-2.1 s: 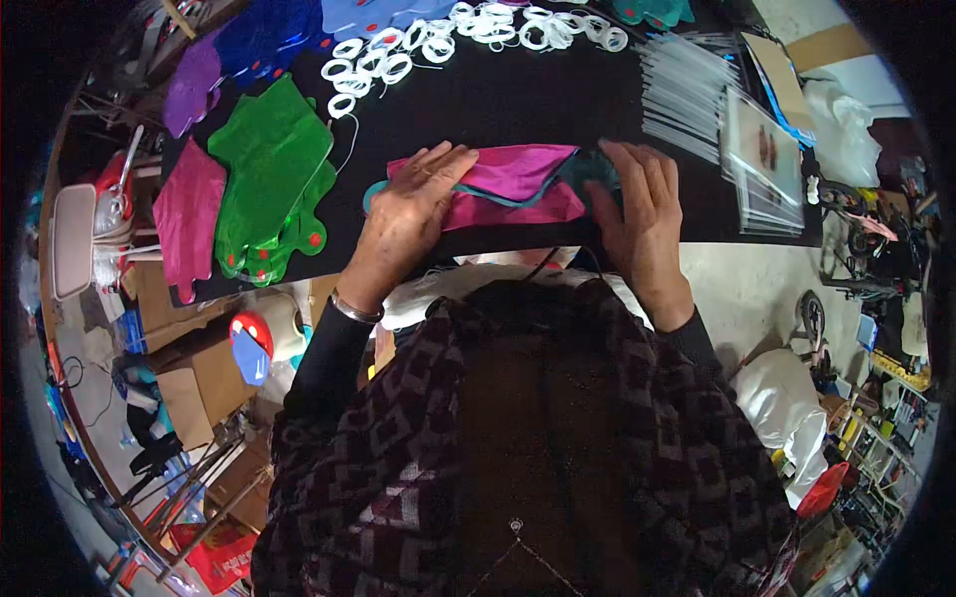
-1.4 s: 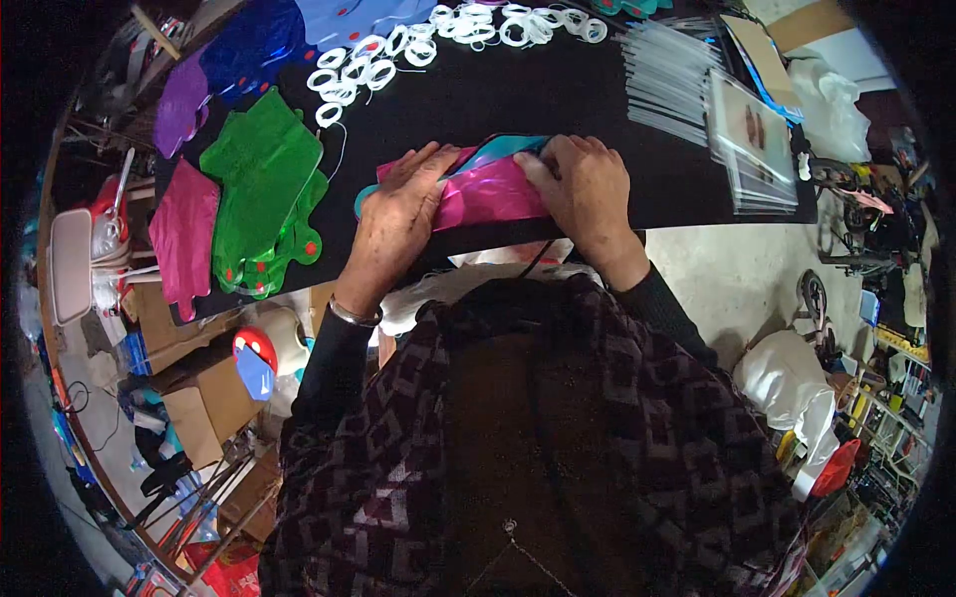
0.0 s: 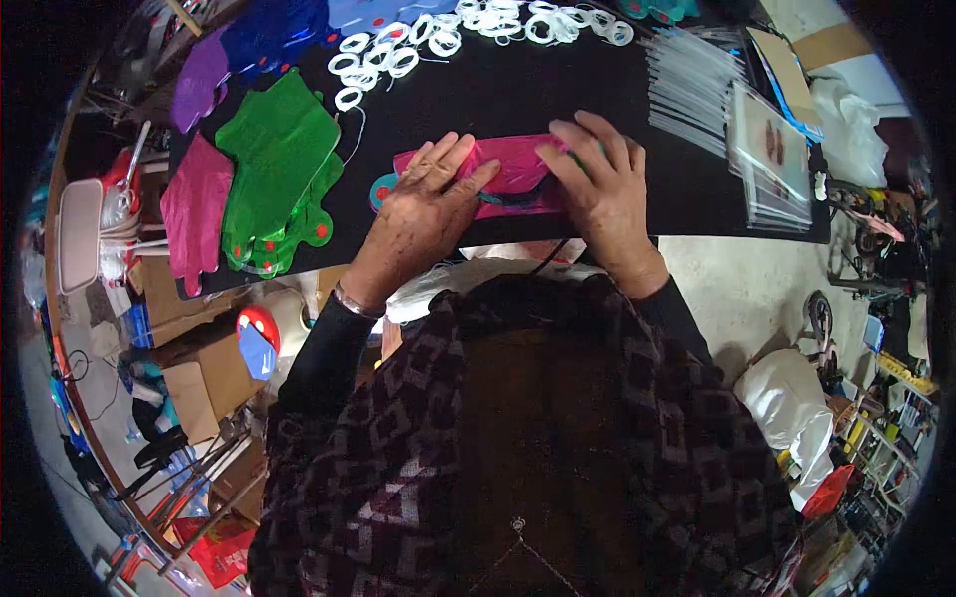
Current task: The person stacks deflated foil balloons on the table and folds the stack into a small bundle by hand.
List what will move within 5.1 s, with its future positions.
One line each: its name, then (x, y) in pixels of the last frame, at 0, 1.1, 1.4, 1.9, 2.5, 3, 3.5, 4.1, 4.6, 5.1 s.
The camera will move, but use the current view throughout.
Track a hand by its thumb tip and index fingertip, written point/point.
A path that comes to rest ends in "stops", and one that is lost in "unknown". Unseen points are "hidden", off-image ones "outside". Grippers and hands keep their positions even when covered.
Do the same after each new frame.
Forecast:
left hand: (471, 200)/(494, 167) (457, 194)/(458, 133) (375, 201)/(356, 144) (417, 192)/(420, 143) (514, 208)/(535, 154) (516, 215)/(528, 157) (520, 211)/(524, 158) (508, 196)/(517, 155) stops
right hand: (564, 173)/(555, 143) (546, 204)/(526, 176) (544, 203)/(524, 175) (545, 202)/(524, 177) (542, 203)/(521, 173) (563, 191)/(553, 167) (558, 179)/(541, 161) (550, 182)/(535, 169) (547, 180)/(528, 162) (550, 185)/(537, 169)

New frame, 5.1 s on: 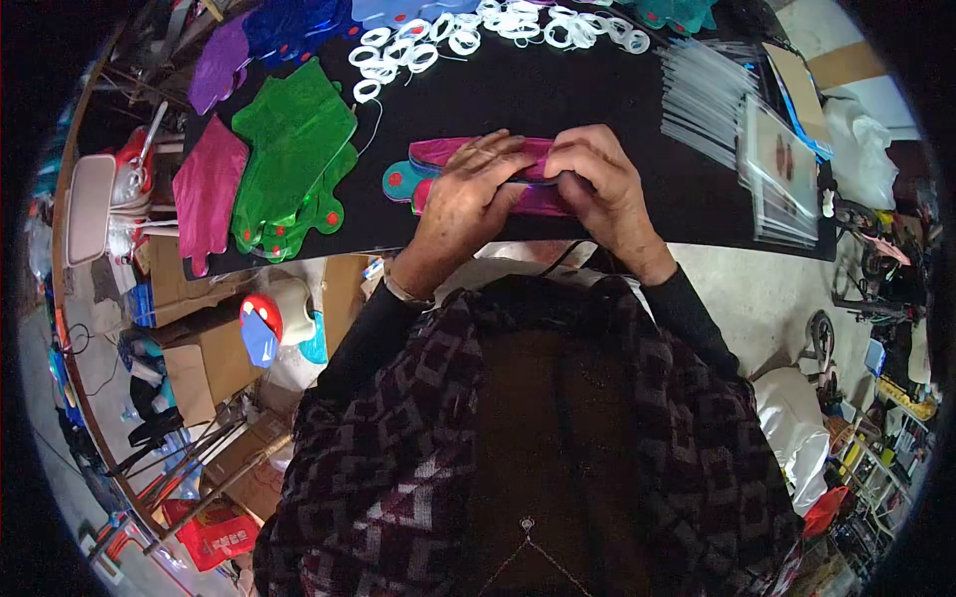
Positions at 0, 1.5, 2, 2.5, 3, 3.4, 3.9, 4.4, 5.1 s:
left hand: (517, 190)/(528, 156) (502, 174)/(517, 151) (501, 179)/(515, 153) (525, 185)/(527, 152) (522, 188)/(525, 158) (522, 188)/(525, 158) (525, 183)/(528, 153) (515, 172)/(518, 153) (516, 177)/(520, 158)
right hand: (561, 186)/(549, 169) (563, 173)/(548, 167) (565, 179)/(550, 170) (564, 179)/(551, 169) (562, 174)/(556, 150) (561, 176)/(543, 155) (559, 169)/(547, 146) (548, 164)/(547, 154) (550, 171)/(542, 156)

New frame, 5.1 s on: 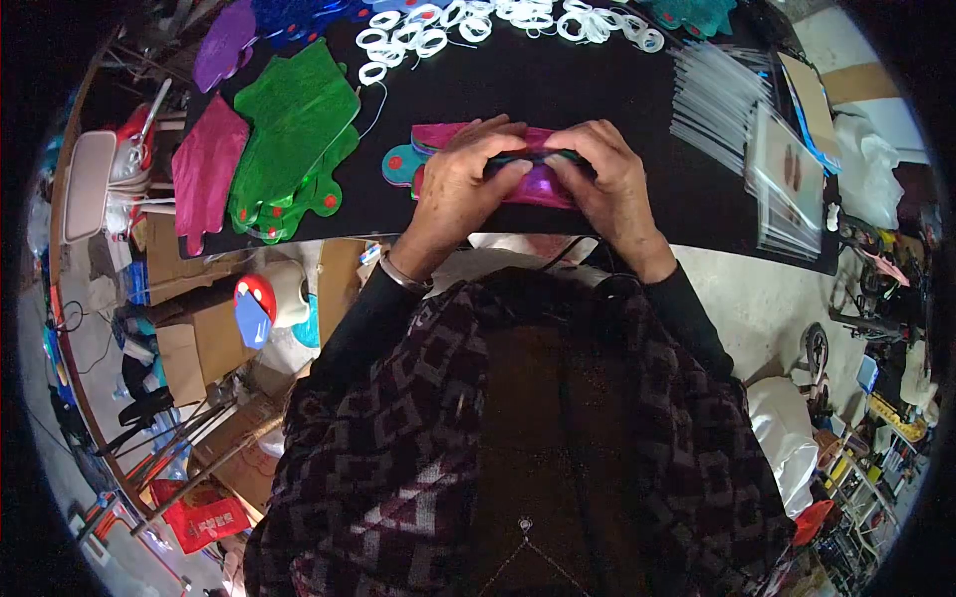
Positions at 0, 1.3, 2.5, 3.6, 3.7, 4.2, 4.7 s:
left hand: (520, 168)/(526, 149) (519, 171)/(530, 139) (521, 167)/(529, 150) (512, 180)/(521, 165) (520, 191)/(521, 166) (544, 215)/(526, 166) (528, 212)/(506, 150)
right hand: (556, 164)/(548, 149) (555, 169)/(554, 179) (564, 164)/(557, 144) (570, 205)/(557, 175) (569, 204)/(558, 174) (545, 194)/(539, 143) (511, 218)/(518, 137)

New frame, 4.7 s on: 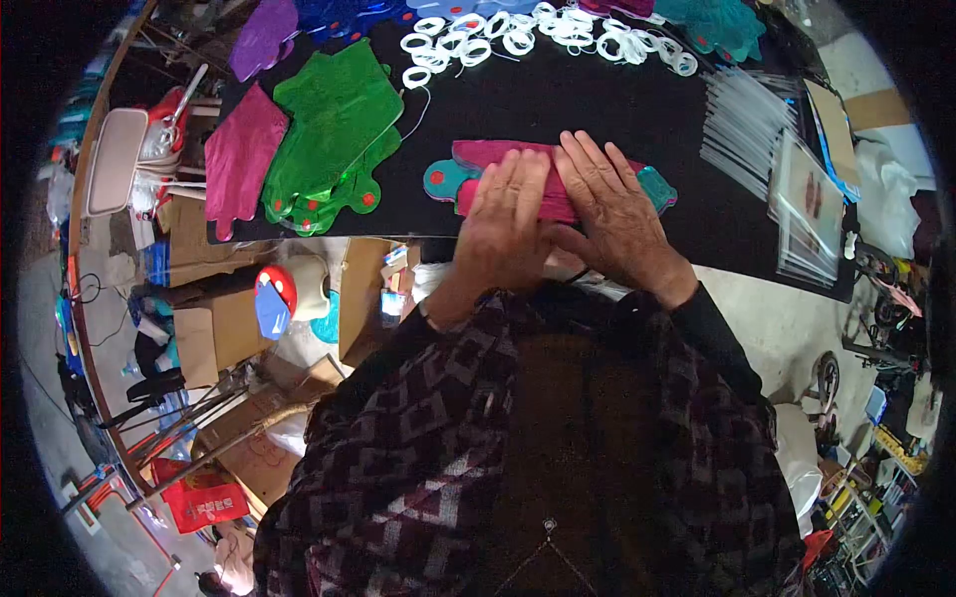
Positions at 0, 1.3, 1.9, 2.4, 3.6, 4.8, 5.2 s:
left hand: (563, 225)/(546, 164) (523, 198)/(538, 157) (519, 192)/(537, 149) (528, 201)/(553, 158) (539, 225)/(560, 194) (510, 252)/(538, 214) (516, 245)/(543, 222)
right hand: (546, 229)/(557, 152) (591, 208)/(577, 170) (593, 207)/(579, 177) (597, 214)/(587, 178) (620, 264)/(614, 221) (581, 257)/(568, 238) (579, 258)/(569, 236)

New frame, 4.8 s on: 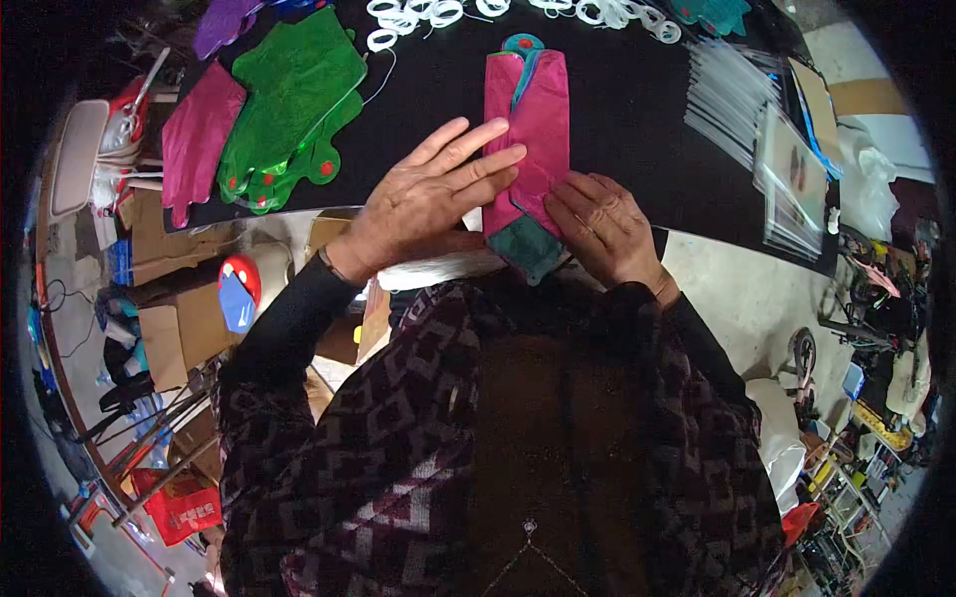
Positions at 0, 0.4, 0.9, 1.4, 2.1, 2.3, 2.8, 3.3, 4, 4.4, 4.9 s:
pink and teal foil balloon stack: (527, 152) (527, 149) (525, 139) (525, 133) (526, 122) (526, 121) (527, 119) (528, 117) stops
left hand: (481, 219)/(512, 177) (488, 212)/(518, 185) (480, 210)/(515, 186) (488, 208)/(514, 189) (492, 191)/(486, 195) (495, 188)/(487, 194) (494, 186)/(484, 194) (494, 181)/(480, 190) (490, 177)/(470, 182) (491, 178)/(473, 165) (531, 218)/(526, 163)
right hand: (560, 224)/(546, 203) (557, 225)/(547, 200) (562, 224)/(555, 199) (570, 218)/(565, 198) (563, 185)/(567, 179) (563, 178)/(567, 174) (556, 170)/(566, 164) (538, 153)/(545, 143) stops

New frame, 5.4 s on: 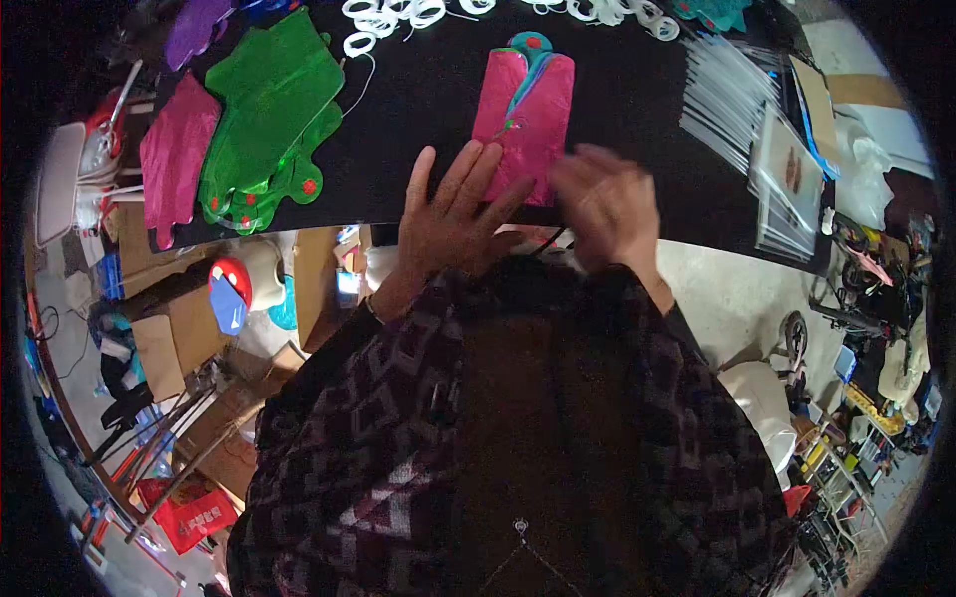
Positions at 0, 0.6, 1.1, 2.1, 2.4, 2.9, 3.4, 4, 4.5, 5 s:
pink and teal foil balloon stack: (523, 125) (551, 130) (558, 128) (552, 122) (551, 122) (553, 130) (555, 138) (560, 123) (547, 134) (548, 149)
left hand: (522, 229)/(528, 177) (521, 194)/(520, 173) (525, 201)/(543, 160) (523, 227)/(548, 178) (524, 218)/(548, 170) (512, 211)/(541, 177) (518, 212)/(541, 181) (529, 212)/(546, 183) (528, 205)/(541, 176) (501, 188)/(516, 147)
right hand: (563, 193)/(553, 167) (559, 214)/(556, 182) (570, 215)/(561, 183) unknown

